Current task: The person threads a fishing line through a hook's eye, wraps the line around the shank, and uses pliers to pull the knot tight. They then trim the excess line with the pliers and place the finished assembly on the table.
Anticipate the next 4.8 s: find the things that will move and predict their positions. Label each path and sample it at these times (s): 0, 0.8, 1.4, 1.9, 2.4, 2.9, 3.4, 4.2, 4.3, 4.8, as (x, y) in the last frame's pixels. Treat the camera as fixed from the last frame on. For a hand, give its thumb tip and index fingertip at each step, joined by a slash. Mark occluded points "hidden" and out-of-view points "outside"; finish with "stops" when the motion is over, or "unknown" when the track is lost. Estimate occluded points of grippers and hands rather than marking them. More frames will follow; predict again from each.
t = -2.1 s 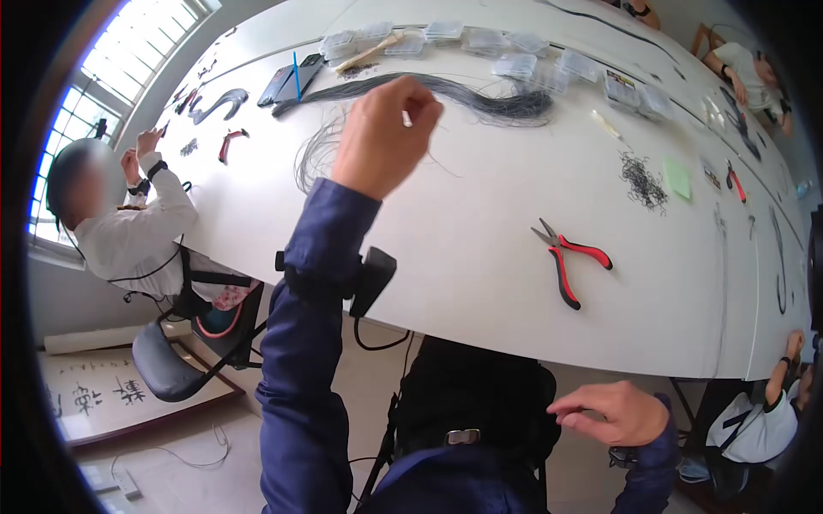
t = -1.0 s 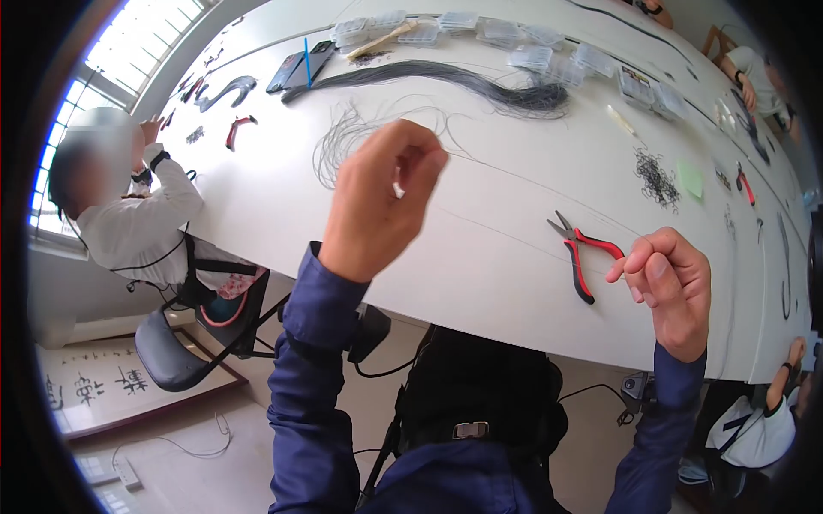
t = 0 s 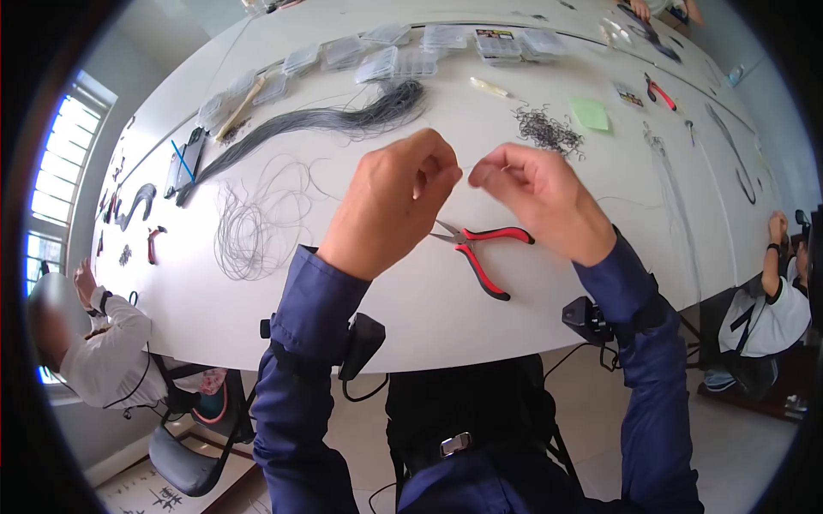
single strand of gray fishing line: (465, 177) (579, 212) (591, 203) (507, 139) (484, 146) (461, 152) (468, 156) (460, 162) (468, 160) (439, 117)
small black fishing hook: hidden hidden (525, 139) (474, 128) (411, 136) (422, 142) (443, 154) (434, 152) (452, 173) (348, 115)
left hand: (450, 174)/(446, 169) (512, 215)/(517, 205) (509, 143)/(519, 136) (465, 130)/(468, 141) (402, 139)/(409, 147) (414, 141)/(422, 141) (428, 154)/(441, 156) (425, 155)/(432, 153) (442, 174)/(445, 167) (341, 122)/(357, 121)
right hand: (485, 171)/(478, 180) (581, 107)/(561, 110) (595, 103)/(576, 108) (514, 166)/(515, 162) (492, 144)/(499, 152) (489, 125)/(481, 147) (477, 138)/(468, 154) (486, 147)/(470, 148) (484, 148)/(469, 145) (513, 125)/(515, 117)

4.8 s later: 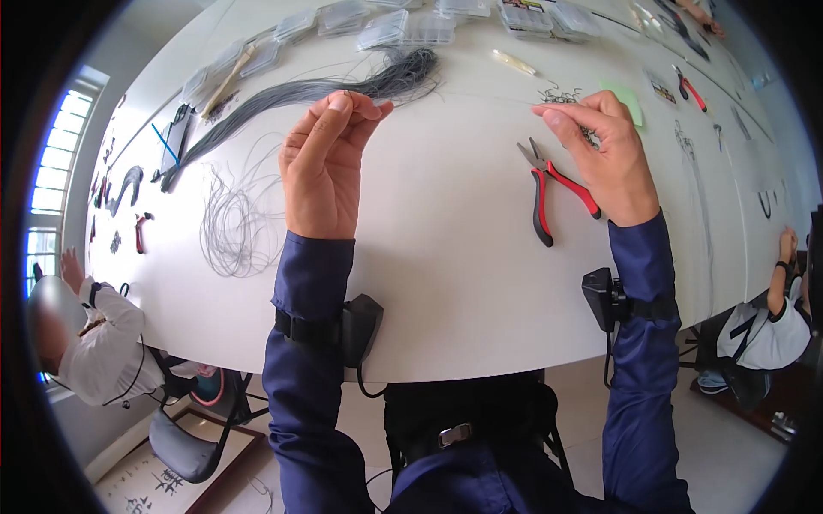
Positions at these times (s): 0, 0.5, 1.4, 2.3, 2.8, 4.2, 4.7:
single strand of gray fishing line: (463, 99) (472, 104) (467, 118) (493, 135) (488, 191) (473, 203) (473, 207)
small black fishing hook: (345, 94) (360, 96) (390, 101) (466, 144) (473, 148) (475, 139) (470, 135)
left hand: (336, 103)/(357, 101) (269, 120)/(286, 113) (379, 107)/(385, 106) (458, 149)/(473, 156) (451, 147)/(468, 153) (460, 143)/(465, 141) (456, 137)/(462, 135)
right hand: (550, 116)/(552, 106) (677, 102)/(661, 89) (557, 108)/(555, 96) (533, 116)/(523, 132) (490, 156)/(485, 166) (485, 161)/(465, 171) (485, 152)/(465, 158)

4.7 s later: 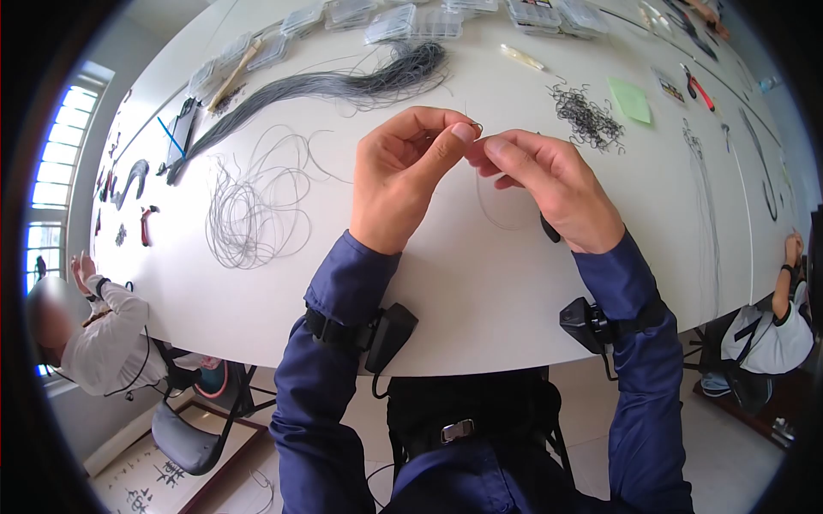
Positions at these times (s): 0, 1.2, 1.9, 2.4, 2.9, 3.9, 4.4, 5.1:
single strand of gray fishing line: (480, 199) (474, 206) (472, 213) (479, 211) (479, 226) (477, 228) (479, 151) (436, 220)
small black fishing hook: (477, 127) (489, 133) (484, 133) (474, 129) (492, 150) (489, 153) (501, 143) (472, 125)
left hand: (464, 128)/(469, 127) (476, 136)/(480, 136) (472, 132)/(482, 138) (469, 130)/(474, 132) (488, 155)/(486, 154) (489, 156)/(487, 159) (469, 144)/(479, 134) (459, 126)/(470, 132)
right hand: (493, 145)/(472, 150) (509, 136)/(502, 158) (497, 144)/(484, 163) (513, 132)/(516, 117) (504, 145)/(504, 135) (500, 149)/(499, 142) (514, 131)/(509, 137) (473, 173)/(480, 150)

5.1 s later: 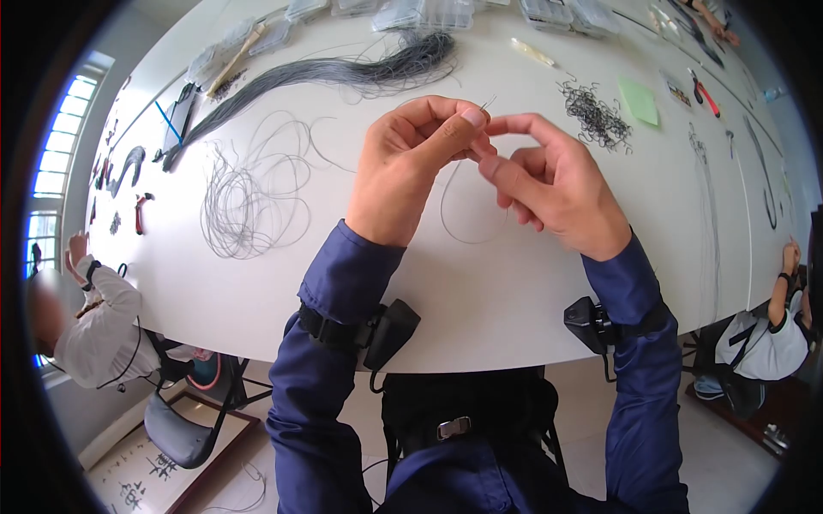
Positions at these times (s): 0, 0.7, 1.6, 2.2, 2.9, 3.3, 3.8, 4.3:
single strand of gray fishing line: (444, 212) (467, 240) (471, 245) (473, 246) (470, 251) (467, 248) (499, 133) (538, 178)
small black fishing hook: (486, 114) (478, 114) (501, 132) (504, 143) (502, 134) (493, 122) (452, 91) (533, 191)
left hand: (473, 115)/(482, 122) (463, 118)/(479, 126) (490, 141)/(493, 142) (492, 133)/(498, 143) (492, 138)/(497, 148) (482, 125)/(486, 136) (436, 93)/(449, 112) (521, 190)/(518, 197)
right hand: (486, 164)/(490, 142) (516, 142)/(513, 148) (521, 128)/(514, 135) (520, 131)/(514, 137) (516, 127)/(511, 133) (516, 127)/(510, 129) (641, 90)/(609, 68) (566, 152)/(550, 144)

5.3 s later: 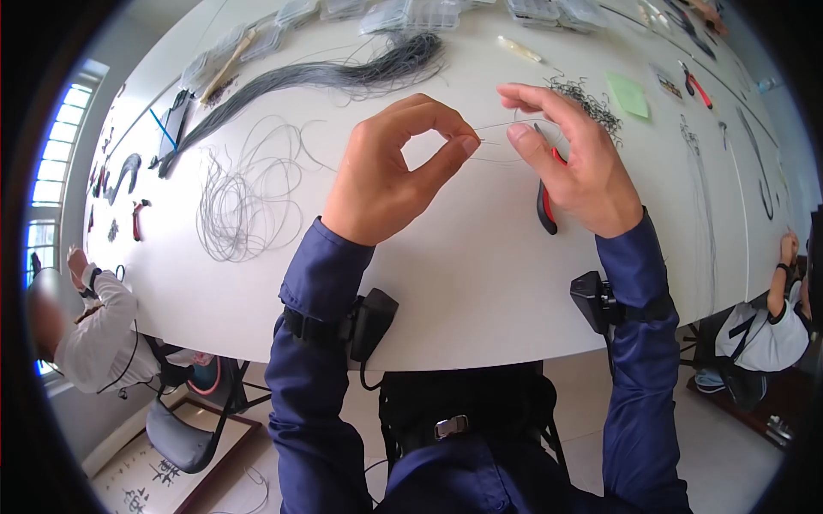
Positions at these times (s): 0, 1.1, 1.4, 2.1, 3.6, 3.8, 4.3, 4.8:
single strand of gray fishing line: (502, 125) (495, 162) (494, 162) (491, 161) (493, 163) stops
right hand: (524, 122)/(511, 110) (516, 127)/(519, 135) (518, 132)/(524, 138) (505, 137)/(510, 137) (494, 142)/(495, 153) (496, 144)/(496, 155) (499, 146)/(497, 156) (503, 138)/(504, 146)

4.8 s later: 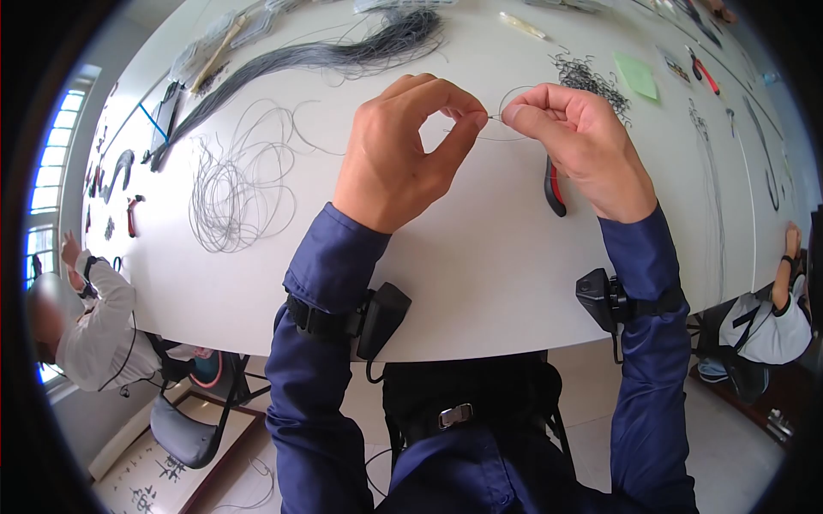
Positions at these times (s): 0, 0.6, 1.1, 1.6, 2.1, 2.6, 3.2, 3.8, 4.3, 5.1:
single strand of gray fishing line: (504, 139) (505, 139) (504, 140) (502, 140) (503, 139) (484, 137) (503, 142) (500, 141) (504, 146) (474, 115)
small black fishing hook: (491, 117) (493, 113) (491, 121) (490, 118) (486, 104) (478, 110) (493, 114) (487, 106) (497, 119) (471, 95)
left hand: (474, 120)/(469, 113) (479, 117)/(474, 109) (483, 120)/(487, 106) (477, 125)/(477, 115) (474, 109)/(473, 101) (468, 113)/(462, 107) (483, 118)/(476, 109) (478, 111)/(471, 101) (485, 124)/(482, 113) (460, 101)/(454, 96)
right hand: (509, 112)/(509, 121) (514, 103)/(506, 122) (505, 119)/(499, 130) (505, 114)/(499, 126) (507, 103)/(494, 113) (502, 120)/(504, 117) (520, 104)/(514, 105) (515, 106)/(513, 110) (511, 104)/(506, 108) (494, 131)/(497, 124)

